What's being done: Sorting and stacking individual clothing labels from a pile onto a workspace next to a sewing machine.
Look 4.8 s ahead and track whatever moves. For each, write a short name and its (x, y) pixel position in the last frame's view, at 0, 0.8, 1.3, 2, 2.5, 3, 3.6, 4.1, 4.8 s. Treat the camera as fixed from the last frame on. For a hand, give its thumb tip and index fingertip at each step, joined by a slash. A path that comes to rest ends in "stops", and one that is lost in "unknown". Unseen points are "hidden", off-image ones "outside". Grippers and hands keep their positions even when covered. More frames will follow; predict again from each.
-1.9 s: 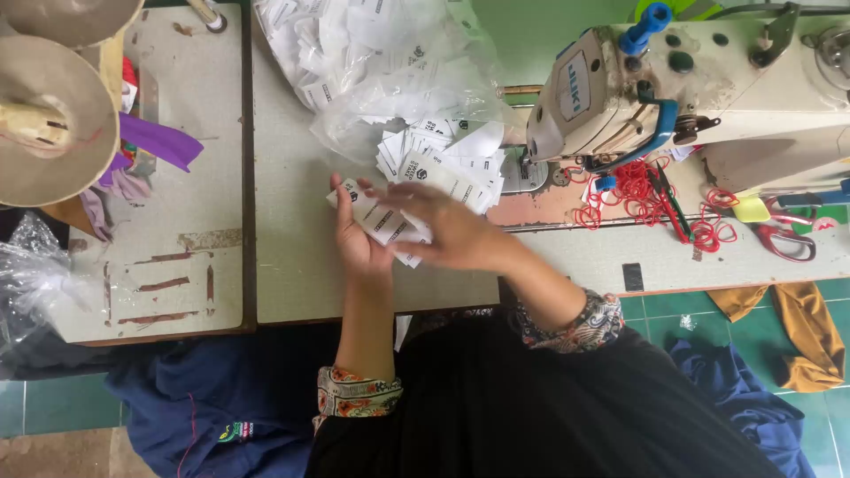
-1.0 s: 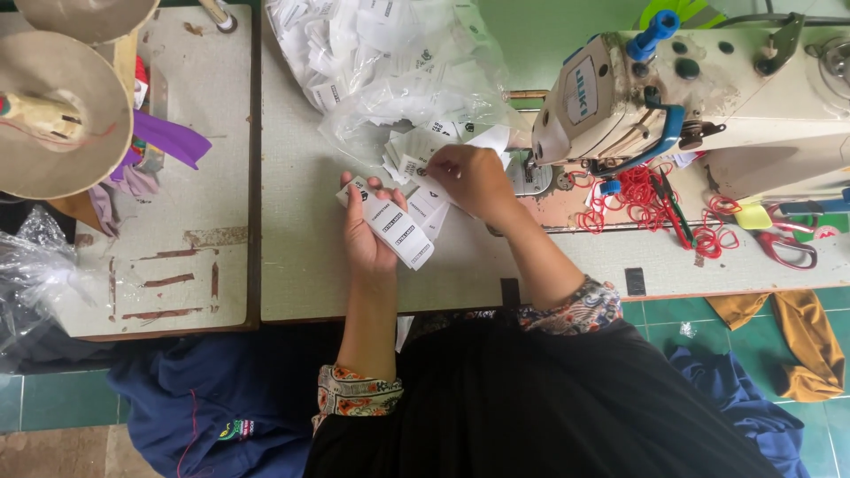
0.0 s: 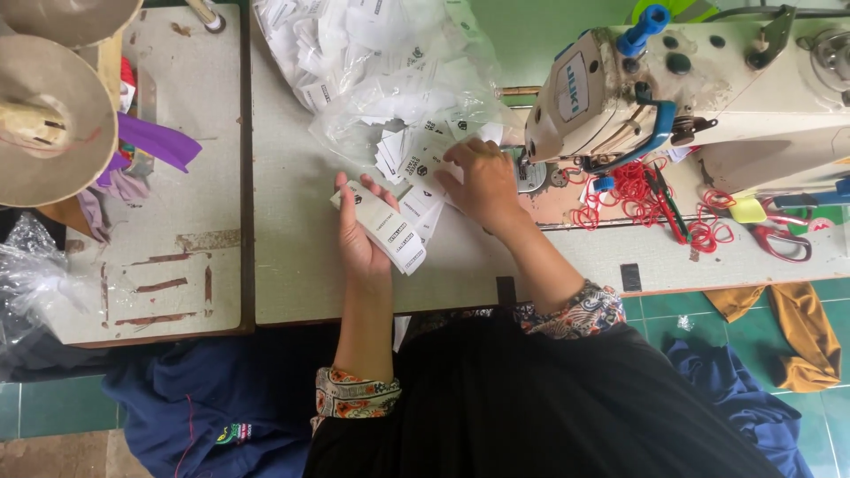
white printed label: (430, 175) (421, 185) (400, 194) (376, 220) hidden hidden hidden hidden hidden
white printed label: hidden hidden hidden (444, 181) (444, 181) (400, 200) (380, 221) (381, 224) hidden
left hand: (345, 190)/(342, 175) (354, 187)/(351, 172) (346, 180)/(354, 159) (344, 188)/(337, 171) (367, 197)/(341, 173) (327, 184)/(338, 160) (338, 187)/(346, 175) (340, 189)/(347, 174) (349, 187)/(349, 174)
right hand: (444, 174)/(448, 162) (427, 176)/(425, 179) (407, 185)/(403, 180) (396, 270)/(380, 226) (446, 193)/(451, 175) (395, 202)/(399, 176) (405, 247)/(389, 218) (403, 235)/(388, 221) (462, 176)/(464, 166)

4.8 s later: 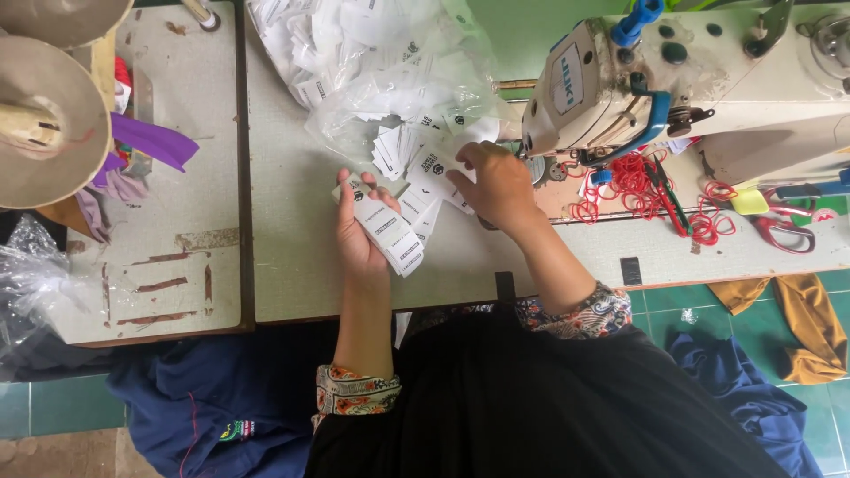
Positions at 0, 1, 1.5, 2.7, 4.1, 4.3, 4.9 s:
thick stack of white labels: (382, 227) (389, 228) (388, 229) (398, 237) (446, 271) stops
left hand: (344, 186)/(344, 172) (352, 182)/(356, 170) (352, 184)/(354, 171) (378, 186)/(380, 169) (444, 206)/(464, 222) (445, 208)/(463, 224) (449, 217)/(472, 230)
right hand: (458, 172)/(460, 162) (433, 152)/(424, 153) (444, 166)/(428, 150) (382, 184)/(376, 176) (459, 212)/(430, 206) (462, 210)/(435, 204) (470, 212)/(447, 203)

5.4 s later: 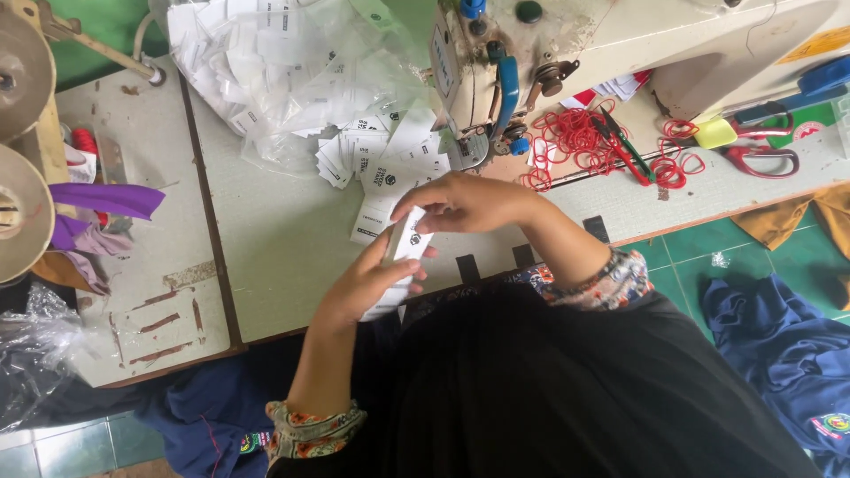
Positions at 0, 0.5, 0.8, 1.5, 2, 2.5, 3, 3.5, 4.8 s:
thick stack of white labels: (400, 260) (431, 243) (433, 235) (430, 239) (428, 241) (428, 239) (430, 231) (422, 243) (402, 245)
left hand: (416, 261)/(422, 234) (440, 257)/(415, 244) (434, 249)/(418, 245) (428, 252)/(415, 247) (435, 256)/(412, 249) (431, 253)/(413, 250) (427, 245)/(416, 246) (423, 241)/(413, 241) (391, 227)/(406, 212)
right hand: (415, 230)/(389, 221) (451, 230)/(439, 222) (474, 215)/(471, 177) (456, 232)/(442, 188) (439, 235)/(428, 223) (443, 234)/(423, 223) (448, 232)/(430, 200) (440, 239)/(434, 200) (416, 218)/(411, 219)

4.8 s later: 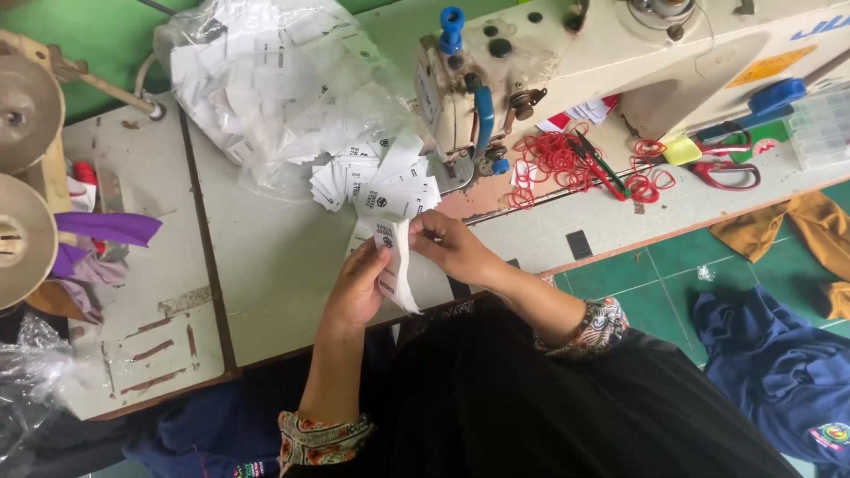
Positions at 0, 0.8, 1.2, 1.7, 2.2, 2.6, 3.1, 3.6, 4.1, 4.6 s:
thick stack of white labels: (396, 263) (377, 276) (359, 271) (335, 262) (238, 254) (226, 241) (230, 264) stops
thin stack of white labels: hidden hidden hidden hidden hidden hidden (367, 240) (375, 219) (370, 215) (344, 233)
red rubber band: hidden (378, 256) (360, 255) (338, 252) (239, 251) (227, 243) stops
left hand: (385, 246)/(398, 232) (372, 258)/(387, 257) (357, 261)/(357, 260) (311, 252)/(317, 241) (254, 261)/(210, 254) (238, 252)/(200, 251) (351, 238)/(338, 229) (380, 213)/(363, 198) (382, 213)/(374, 198) (335, 212)/(357, 189)
right hand: (408, 237)/(404, 239) (375, 263)/(358, 233) (345, 245)/(335, 228) (327, 233)/(323, 215) (277, 239)/(269, 213) (305, 250)/(294, 237) (410, 200)/(401, 191) (406, 215)/(405, 206) (410, 215)/(408, 199) (348, 232)/(355, 217)

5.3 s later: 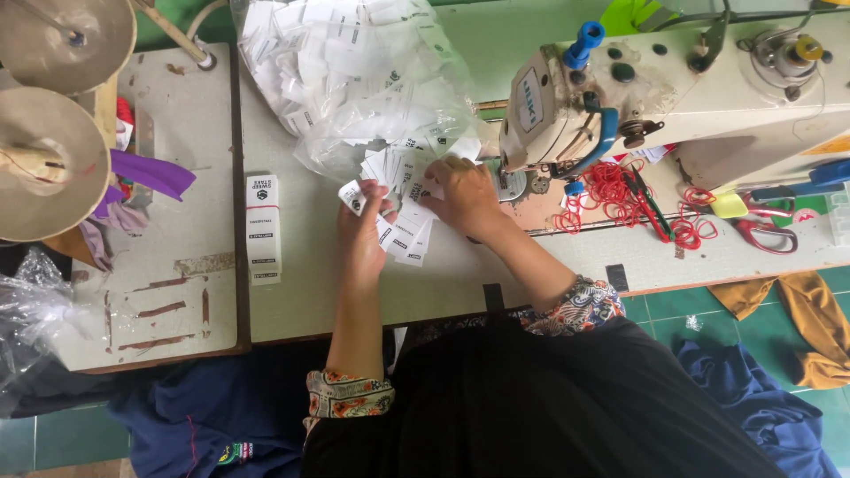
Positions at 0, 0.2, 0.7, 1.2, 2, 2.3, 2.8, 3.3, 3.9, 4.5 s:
thin stack of white labels: (368, 212) (389, 201) (397, 198) (371, 201) (379, 211) (379, 212) (376, 207) (369, 206) stops
white printed label: hidden hidden (429, 196) (417, 190) (379, 211) hidden hidden hidden hidden hidden
white printed label: hidden hidden hidden hidden hidden hidden (401, 176) (393, 221) (370, 205) hidden
left hand: (377, 187)/(373, 181) (415, 197)/(402, 191) (413, 202)/(396, 193) (370, 167)/(372, 171) (342, 175)/(355, 170) (340, 177)/(355, 170) (341, 172)/(374, 165) (334, 173)/(369, 166) (339, 175)/(350, 163) (336, 177)/(342, 165)
right hand: (426, 201)/(430, 178) (425, 202)/(424, 174) (431, 201)/(433, 183) (422, 182)/(420, 179) (430, 174)/(428, 169) (436, 192)/(432, 175) (432, 185)/(416, 185) (383, 179)/(377, 184) (386, 236)/(365, 207) (430, 177)/(418, 174)

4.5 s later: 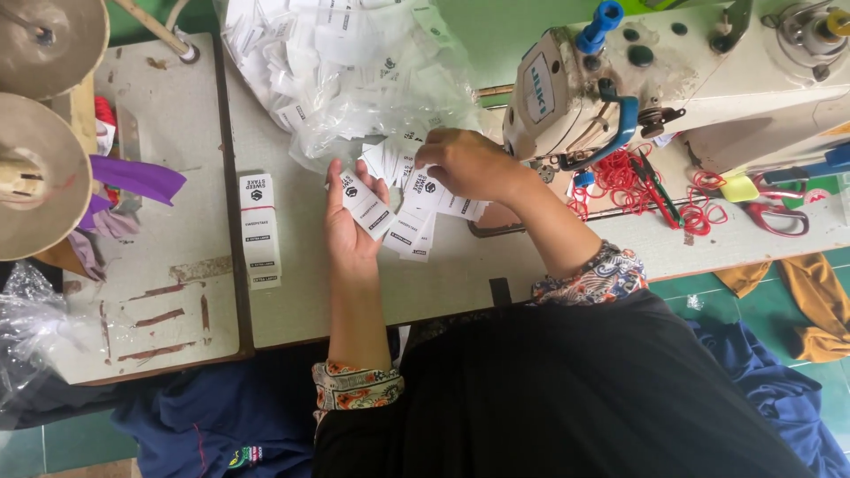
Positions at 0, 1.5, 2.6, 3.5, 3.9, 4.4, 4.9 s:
white printed label: hidden hidden (420, 197) (416, 201) (381, 212) (367, 205) hidden
left hand: (332, 175)/(338, 162) (339, 175)/(346, 160) (340, 174)/(346, 161) (348, 168)/(355, 159) (330, 168)/(370, 155) (335, 173)/(341, 163) (336, 175)/(341, 161)
right hand: (431, 173)/(419, 171) (429, 186)/(420, 183) (437, 168)/(424, 162) (415, 172)/(407, 177) (374, 178)/(362, 179) (384, 242)/(371, 220) (431, 185)/(415, 171)

